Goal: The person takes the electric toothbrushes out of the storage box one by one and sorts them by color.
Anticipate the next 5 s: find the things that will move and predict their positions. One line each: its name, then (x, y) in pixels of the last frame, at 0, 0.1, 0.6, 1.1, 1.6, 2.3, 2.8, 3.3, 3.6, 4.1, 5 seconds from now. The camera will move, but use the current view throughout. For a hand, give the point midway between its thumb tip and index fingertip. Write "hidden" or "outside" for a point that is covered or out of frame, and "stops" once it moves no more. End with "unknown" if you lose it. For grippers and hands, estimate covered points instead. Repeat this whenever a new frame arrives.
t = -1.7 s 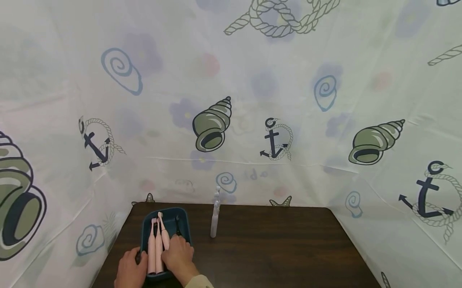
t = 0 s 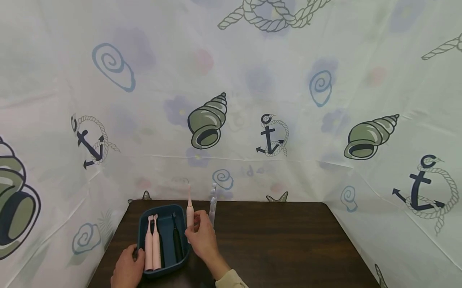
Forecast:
pink electric toothbrush: (190, 215) (193, 215) (207, 213) (225, 209) (230, 205) stops
right hand: (184, 223) (187, 222) (200, 221) (218, 214) (223, 212) (225, 208) (225, 206) (225, 206) (224, 206) (224, 206) (231, 190)

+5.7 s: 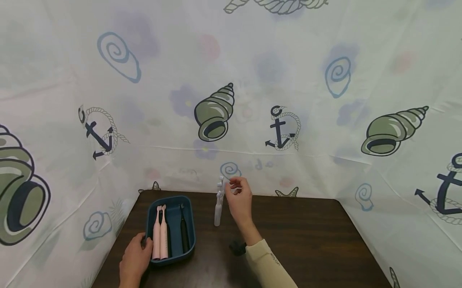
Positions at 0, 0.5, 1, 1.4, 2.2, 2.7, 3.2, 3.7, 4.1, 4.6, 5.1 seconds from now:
pink electric toothbrush: (164, 231) (164, 231) (164, 231) (164, 231) (163, 231) (162, 231) (165, 230) (167, 226) (166, 223) (168, 217) (178, 206)
right hand: (221, 182) (182, 203) (165, 222) (162, 233) (158, 241) (159, 245) (160, 242) (160, 240) (160, 235) (164, 227) (173, 217)

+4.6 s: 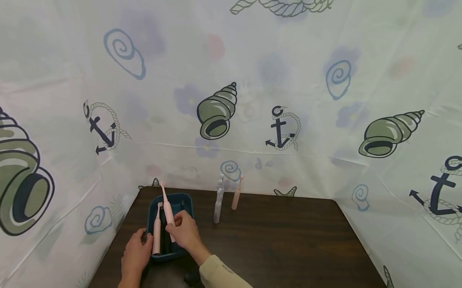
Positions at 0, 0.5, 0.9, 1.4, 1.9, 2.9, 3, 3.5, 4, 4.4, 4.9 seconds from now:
pink electric toothbrush: (169, 214) (179, 203) (194, 201) (205, 201) (222, 203) (237, 199) stops
right hand: (165, 223) (174, 213) (186, 210) (197, 210) (213, 212) (229, 207) stops

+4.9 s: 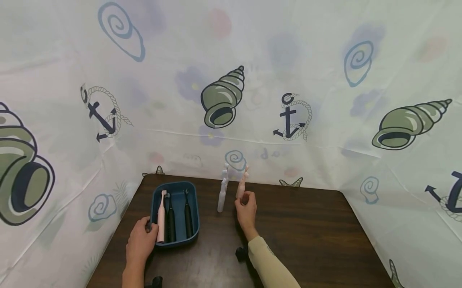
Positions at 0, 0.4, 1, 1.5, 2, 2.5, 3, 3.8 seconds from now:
right hand: (234, 197) (234, 197) (239, 196) (231, 195) (207, 201) (178, 210) (157, 218) (152, 227)

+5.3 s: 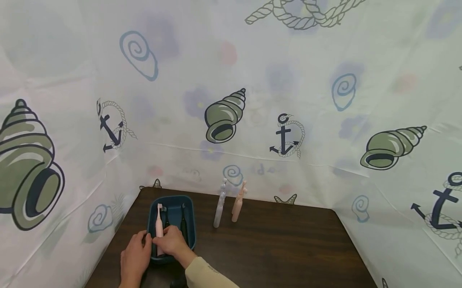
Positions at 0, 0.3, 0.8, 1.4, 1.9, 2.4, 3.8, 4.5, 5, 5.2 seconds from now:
pink electric toothbrush: hidden (161, 225) (166, 219) (197, 223) (224, 218) (238, 215) stops

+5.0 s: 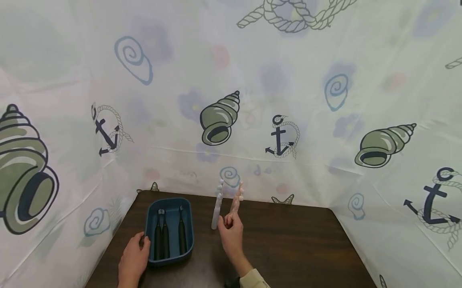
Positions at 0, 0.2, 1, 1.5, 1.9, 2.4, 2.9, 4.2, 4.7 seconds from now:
black electric toothbrush: (182, 230) (182, 230) (182, 230) (185, 221) (183, 224) (182, 224) (180, 223) (187, 217) (205, 216)
right hand: (216, 220) (196, 222) (166, 235) (170, 234) (173, 239) (174, 239) (172, 231) (176, 218) (194, 216)

